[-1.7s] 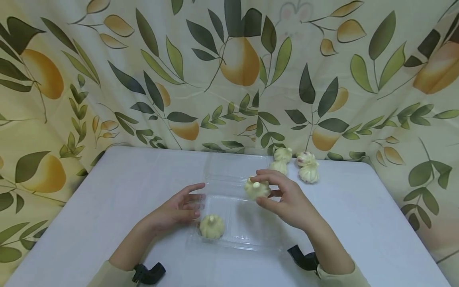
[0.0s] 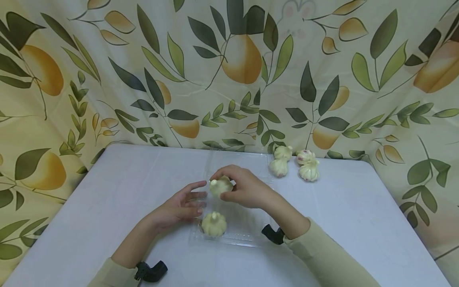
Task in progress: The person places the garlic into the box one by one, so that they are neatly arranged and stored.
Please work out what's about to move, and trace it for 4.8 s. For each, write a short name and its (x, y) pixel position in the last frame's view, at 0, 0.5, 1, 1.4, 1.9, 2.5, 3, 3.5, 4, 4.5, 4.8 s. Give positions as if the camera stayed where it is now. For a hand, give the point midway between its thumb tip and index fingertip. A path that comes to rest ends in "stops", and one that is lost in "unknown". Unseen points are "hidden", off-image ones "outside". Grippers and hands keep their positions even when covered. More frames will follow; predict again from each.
white garlic bulb: (220, 187) (217, 192) (216, 196) (216, 200) stops
right hand: (226, 189) (222, 194) (222, 198) (222, 203) (222, 202) (244, 182) (277, 167) (303, 156) (309, 153) (315, 153) (319, 153)

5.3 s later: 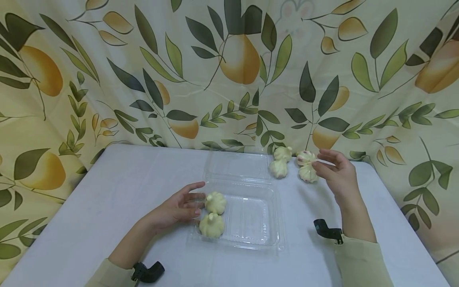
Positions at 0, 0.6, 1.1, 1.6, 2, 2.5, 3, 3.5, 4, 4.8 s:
white garlic bulb: (308, 173) (308, 173) (308, 173) (308, 173) (307, 173) (302, 175) (296, 178) (295, 180) (294, 180) (295, 175)
right hand: (324, 154) (326, 158) (325, 161) (322, 164) (320, 167) (311, 172) (303, 174) (301, 177) (301, 176) (302, 171)

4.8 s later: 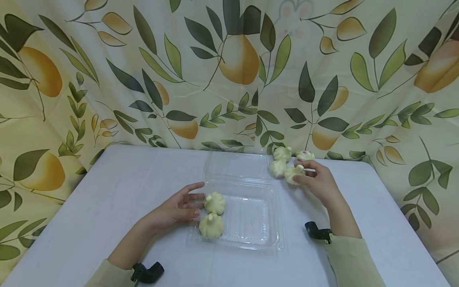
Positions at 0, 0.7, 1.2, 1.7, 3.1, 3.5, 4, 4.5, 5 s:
white garlic bulb: (294, 175) (288, 171) (282, 172) (269, 179) (249, 207) (242, 216) (234, 222) (235, 227) (235, 228)
right hand: (302, 171) (296, 169) (289, 171) (276, 179) (258, 207) (250, 215) (242, 222) (240, 225) (241, 221)

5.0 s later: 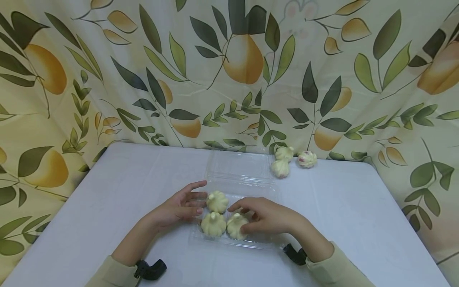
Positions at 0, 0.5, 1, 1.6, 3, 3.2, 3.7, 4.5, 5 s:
right hand: (243, 220) (264, 193) (290, 161) (298, 160) (291, 162) (290, 163) (288, 166) (295, 166) (292, 164)

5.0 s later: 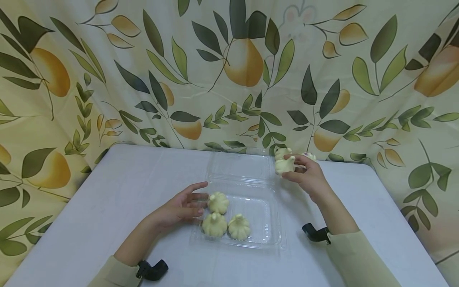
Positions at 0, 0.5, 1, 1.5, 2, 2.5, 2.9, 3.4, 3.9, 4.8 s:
white garlic bulb: (285, 166) (278, 168) (270, 175) (258, 183) (249, 194) (244, 201) (240, 204) stops
right hand: (292, 165) (285, 168) (277, 175) (265, 183) (256, 194) (249, 202) (246, 205) (245, 206) (248, 202) (286, 172)

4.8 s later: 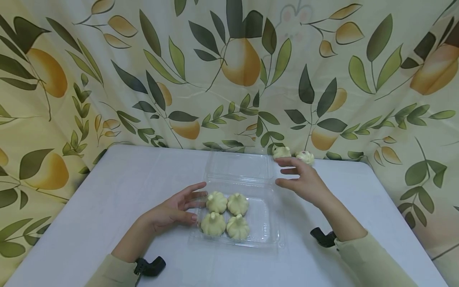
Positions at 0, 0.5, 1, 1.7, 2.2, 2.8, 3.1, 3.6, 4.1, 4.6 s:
purple-streaked garlic bulb: (305, 159) (305, 159) (305, 159) (303, 162) (309, 165) (311, 168) (309, 168) (304, 166) (296, 166) (288, 169)
right hand: (283, 171) (298, 160) (309, 151) (309, 156) (319, 158) (317, 165) (315, 165) (310, 163) (302, 164) (294, 166)

